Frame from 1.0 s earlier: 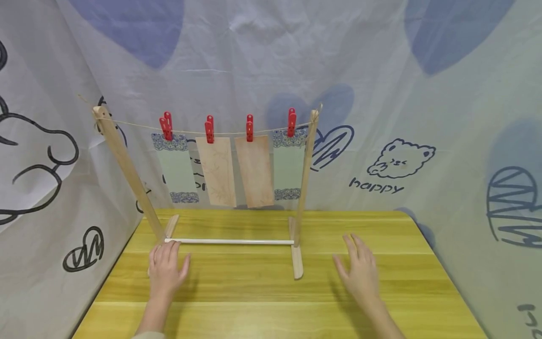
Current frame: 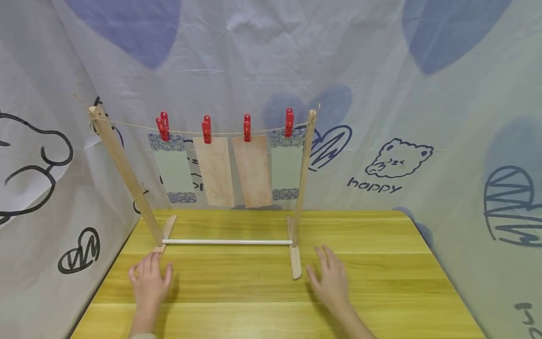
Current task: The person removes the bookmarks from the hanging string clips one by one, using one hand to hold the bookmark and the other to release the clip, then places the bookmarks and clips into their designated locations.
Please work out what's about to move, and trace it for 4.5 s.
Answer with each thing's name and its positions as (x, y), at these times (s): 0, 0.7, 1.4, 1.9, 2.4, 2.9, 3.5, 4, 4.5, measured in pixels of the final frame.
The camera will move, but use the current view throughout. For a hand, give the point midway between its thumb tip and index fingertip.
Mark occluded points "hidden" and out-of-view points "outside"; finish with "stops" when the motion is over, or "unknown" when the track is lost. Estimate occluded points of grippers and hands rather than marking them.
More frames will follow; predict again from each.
red plastic clip: (163, 126) (163, 126) (163, 126) (163, 126) (163, 126) (162, 126) (162, 126) (166, 127) (175, 127)
right hand: (308, 253) (295, 259) (292, 260) (290, 257) unknown

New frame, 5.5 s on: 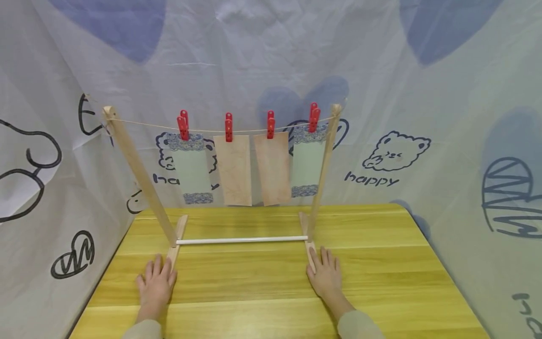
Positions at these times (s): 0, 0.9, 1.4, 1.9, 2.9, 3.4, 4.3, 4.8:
wooden rack with hanging string: (242, 240) (246, 240) (251, 240) (258, 239) (266, 237) (270, 236) (275, 234) (277, 235)
pale green bookmark with blue patterned ends: (191, 169) (199, 170) (207, 170) (215, 169) (228, 168) (234, 167) (241, 165) (243, 167)
red plastic clip: (183, 125) (192, 126) (200, 125) (210, 125) (226, 124) (233, 124) (240, 122) (243, 123)

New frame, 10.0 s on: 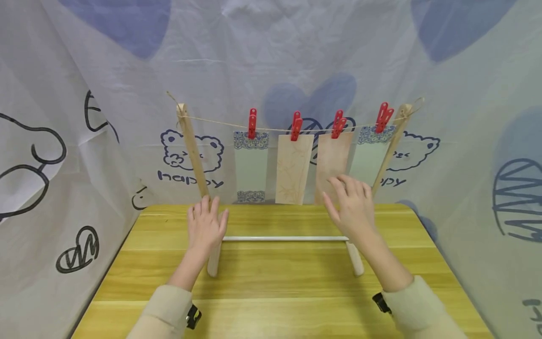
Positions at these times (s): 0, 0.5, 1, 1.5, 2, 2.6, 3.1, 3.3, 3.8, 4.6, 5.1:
left hand: (224, 202) (225, 196) (226, 191) (228, 187) (230, 184) (232, 182) (236, 181) (238, 181) (240, 183) (243, 187) (244, 189)
right hand: (321, 186) (312, 173) (297, 159) (281, 146) (273, 127) (260, 119) (254, 116) (253, 115) (250, 116) stops

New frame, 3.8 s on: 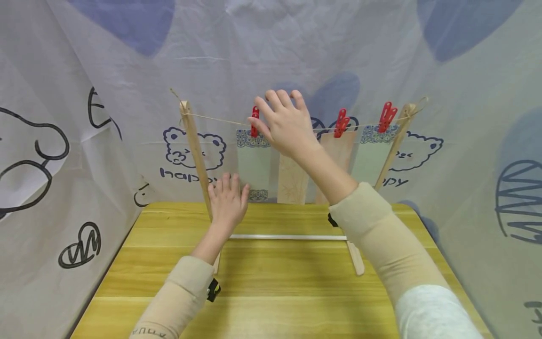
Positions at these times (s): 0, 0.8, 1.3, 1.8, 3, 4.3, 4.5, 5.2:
pale green bookmark with blue patterned ends: (253, 167) (253, 167) (256, 167) (255, 169) (254, 167) (247, 168) (246, 169) (243, 173)
red plastic clip: (255, 121) (254, 124) (255, 125) (255, 125) (254, 122) (267, 117) (271, 120) (288, 134)
left hand: (243, 181) (245, 185) (246, 187) (245, 189) (242, 190) (236, 193) (234, 194) (231, 197)
right hand: (253, 114) (251, 116) (250, 117) (250, 117) (247, 117) (261, 114) (267, 118) (285, 130)

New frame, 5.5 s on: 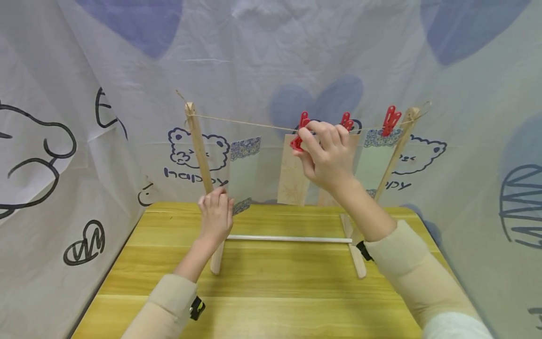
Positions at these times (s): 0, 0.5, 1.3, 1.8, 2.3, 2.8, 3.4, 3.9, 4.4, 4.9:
pale green bookmark with blue patterned ends: (242, 176) (238, 182) (229, 188) (224, 193) (213, 199) (202, 205) (186, 209) (174, 214) (165, 219) (158, 224)
red plastic clip: (297, 144) (309, 155) (322, 170) (333, 177) (340, 185) (351, 190) (361, 195) (369, 201) (379, 207) (385, 215)
left hand: (232, 199) (227, 204) (219, 210) (213, 215) (205, 222) (195, 227) (182, 232) (170, 237) (162, 242) (155, 247)
right hand: (294, 139) (305, 151) (318, 166) (328, 173) (336, 182) (346, 188) (355, 192) (364, 197) (373, 203) (378, 211)

